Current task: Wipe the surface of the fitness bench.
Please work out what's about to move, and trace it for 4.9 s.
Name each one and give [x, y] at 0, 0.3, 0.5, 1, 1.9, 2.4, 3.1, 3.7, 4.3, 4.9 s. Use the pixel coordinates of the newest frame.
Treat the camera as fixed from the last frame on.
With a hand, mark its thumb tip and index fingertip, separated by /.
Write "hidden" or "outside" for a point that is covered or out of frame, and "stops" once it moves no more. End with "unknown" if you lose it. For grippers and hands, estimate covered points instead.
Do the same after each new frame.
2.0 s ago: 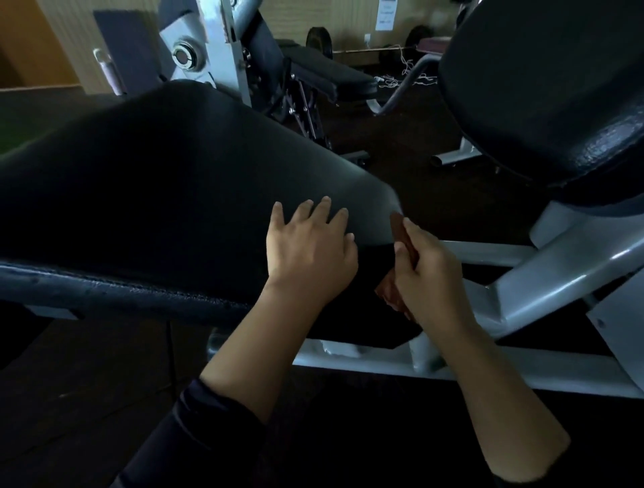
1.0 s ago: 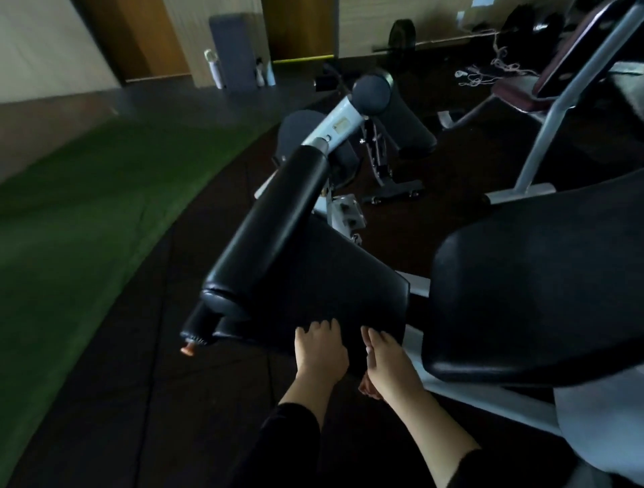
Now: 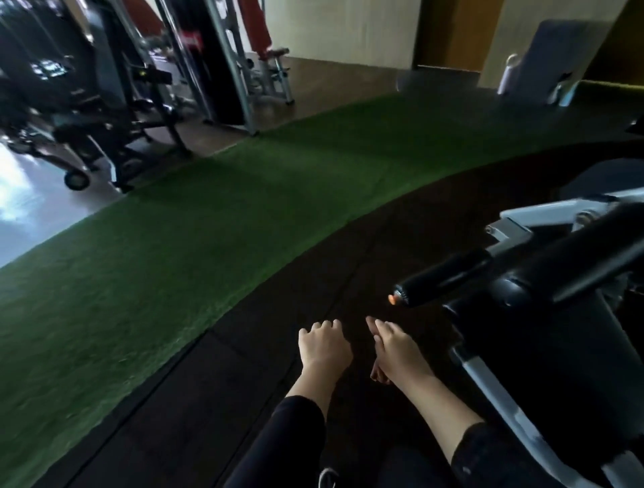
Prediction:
reddish-brown cleaning cloth: [378, 356] [349, 315] [346, 270] [352, 189] [416, 122] [464, 95] [546, 84] [634, 94] outside outside
left hand: [345, 334]/[336, 324] [323, 297]/[318, 293] [324, 255]/[319, 252] [337, 174]/[336, 170] [410, 103]/[413, 103] [462, 80]/[466, 81] [550, 71]/[559, 73] outside outside outside
right hand: [375, 335]/[374, 316] [347, 298]/[348, 285] [343, 253]/[345, 244] [352, 176]/[355, 172] [421, 113]/[425, 113] [470, 87]/[475, 85] [556, 78]/[566, 77] outside outside outside

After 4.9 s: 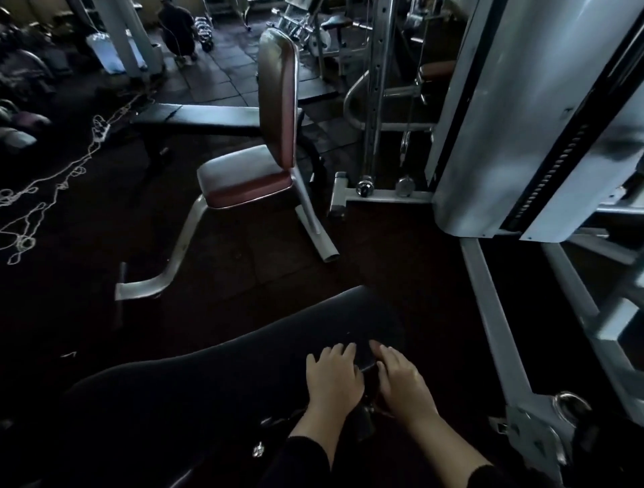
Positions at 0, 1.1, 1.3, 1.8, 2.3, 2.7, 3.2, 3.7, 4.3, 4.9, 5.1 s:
reddish-brown cleaning cloth: [380, 380] [371, 344] [369, 342] [387, 344] [394, 327] [373, 323] [370, 333] [360, 323] [362, 318] [361, 314] [354, 299]
left hand: [359, 361]/[353, 335] [358, 327]/[356, 308] [357, 326]/[356, 308] [357, 327]/[356, 308] [356, 327]/[355, 309] [355, 326]/[355, 307] [345, 319]/[338, 302] [340, 319]/[334, 301] stops
right hand: [379, 364]/[376, 340] [368, 339]/[367, 320] [365, 336]/[362, 318] [388, 338]/[391, 322] [394, 321]/[397, 307] [370, 315]/[371, 299] [363, 327]/[364, 308] [347, 315]/[341, 300] [352, 308]/[349, 292] [352, 306]/[348, 290] [343, 292]/[339, 283]

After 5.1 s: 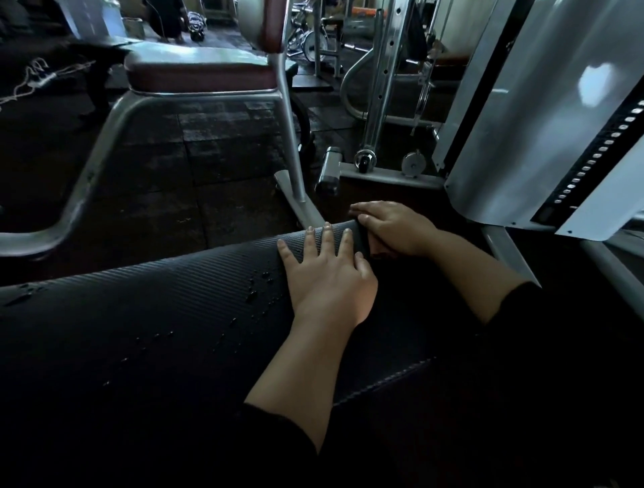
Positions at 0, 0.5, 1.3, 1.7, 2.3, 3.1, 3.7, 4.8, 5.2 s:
reddish-brown cleaning cloth: [378, 235] [415, 295] [377, 305] [423, 343] [414, 323] [324, 350] [348, 246] [286, 262] [320, 276]
left hand: [358, 249]/[347, 220] [365, 258]/[349, 228] [279, 336]/[273, 280] [272, 333]/[272, 280] [266, 331]/[267, 277] [255, 320]/[230, 268] [255, 320]/[233, 267] [247, 319]/[231, 262] [253, 318]/[237, 268]
right hand: [359, 216]/[349, 206] [405, 274]/[397, 239] [362, 284]/[367, 244] [410, 315]/[397, 276] [393, 290]/[375, 262] [294, 349]/[277, 282] [326, 231]/[312, 216] [256, 247]/[249, 228] [304, 260]/[307, 224]

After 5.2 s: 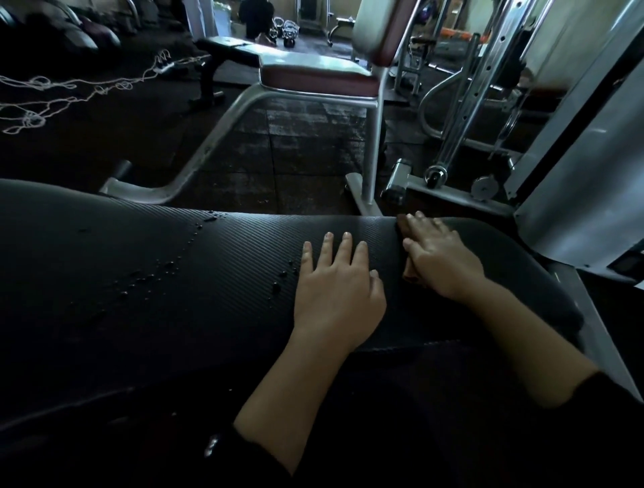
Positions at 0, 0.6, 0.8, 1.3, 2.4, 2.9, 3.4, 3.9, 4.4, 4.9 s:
reddish-brown cleaning cloth: [415, 254] [360, 275] [357, 253] [312, 260] [287, 253] [328, 283] [232, 350] [248, 311] [293, 280] [269, 292]
left hand: [376, 264]/[364, 228] [245, 276]/[241, 235] [246, 275]/[240, 233] [243, 275]/[236, 231] [245, 274]/[238, 231] [178, 283]/[175, 240] [162, 280]/[173, 241] [158, 278]/[167, 239] [154, 277]/[162, 235] [102, 270]/[103, 228]
right hand: [406, 237]/[410, 210] [351, 263]/[351, 225] [342, 237]/[341, 208] [298, 246]/[280, 216] [272, 241]/[254, 209] [316, 273]/[303, 232] [210, 358]/[188, 312] [213, 297]/[193, 259] [272, 262]/[247, 233] [250, 290]/[212, 266]

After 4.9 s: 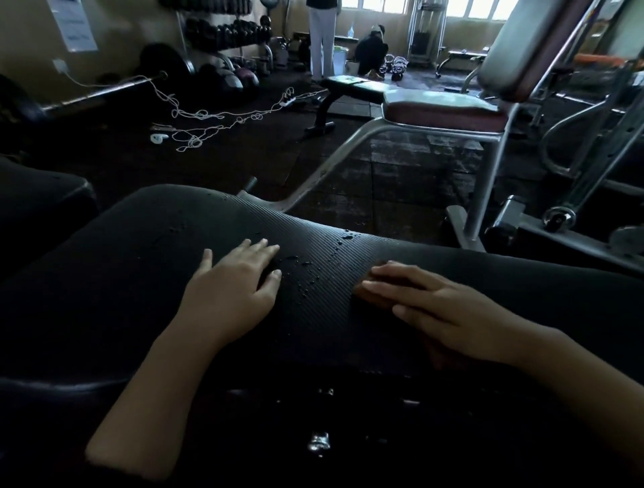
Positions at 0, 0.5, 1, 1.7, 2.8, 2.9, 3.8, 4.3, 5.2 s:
reddish-brown cleaning cloth: [413, 312] [338, 287] [362, 251] [348, 254] [323, 281] [323, 282] [307, 278] [316, 308] [301, 304]
left hand: [278, 267]/[278, 234] [272, 257]/[268, 223] [273, 259]/[267, 225] [272, 258]/[265, 224] [226, 265]/[227, 230] [207, 271]/[207, 238] [184, 268]/[194, 237] [182, 268]/[193, 239] [181, 262]/[199, 242]
right hand: [397, 307]/[363, 279] [312, 277]/[288, 247] [352, 240]/[337, 220] [339, 242]/[333, 221] [306, 262]/[291, 245] [303, 272]/[289, 244] [277, 266]/[257, 243] [299, 301]/[267, 279] [289, 302]/[257, 278]

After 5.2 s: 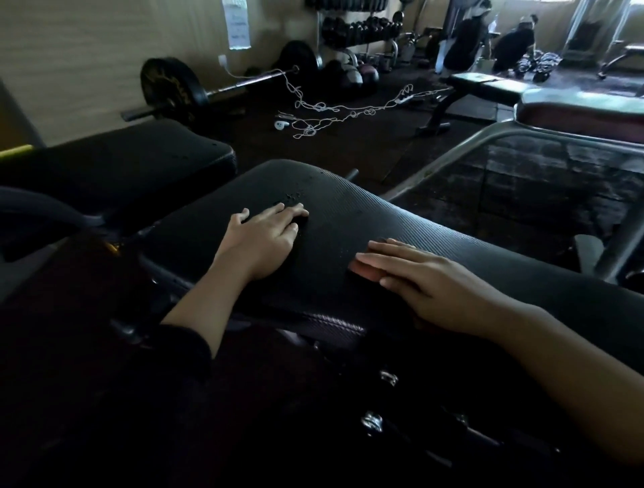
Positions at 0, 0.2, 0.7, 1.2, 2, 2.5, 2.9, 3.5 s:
reddish-brown cleaning cloth: [390, 282] [371, 272] [366, 268] [324, 240] [304, 221] [301, 216] [327, 188] [325, 188]
left hand: [294, 223]/[310, 210] [294, 222]/[309, 207] [299, 225]/[312, 205] [269, 199]/[279, 179] [265, 199]/[275, 177] stops
right hand: [380, 277]/[355, 249] [346, 256]/[327, 227] [346, 252]/[325, 224] [306, 221]/[301, 200] [287, 204]/[281, 182] [282, 200]/[274, 180] [315, 172]/[309, 161] [310, 171]/[310, 158]

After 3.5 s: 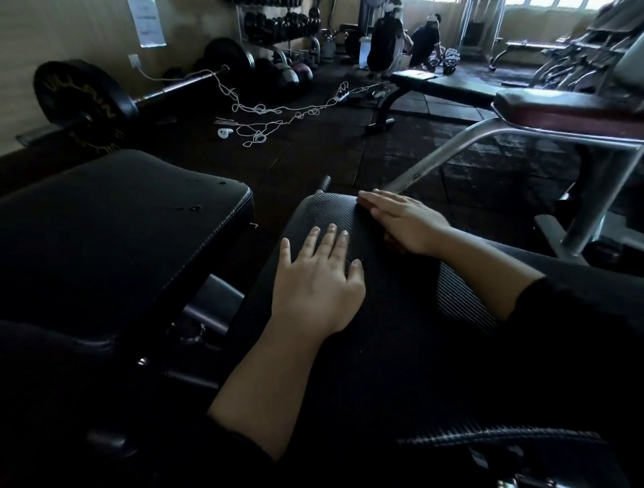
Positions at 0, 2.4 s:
reddish-brown cleaning cloth: [390, 225] [385, 339]
left hand: [355, 255]/[342, 221] [313, 285]/[324, 255]
right hand: [372, 208]/[360, 190] [349, 318]/[332, 275]

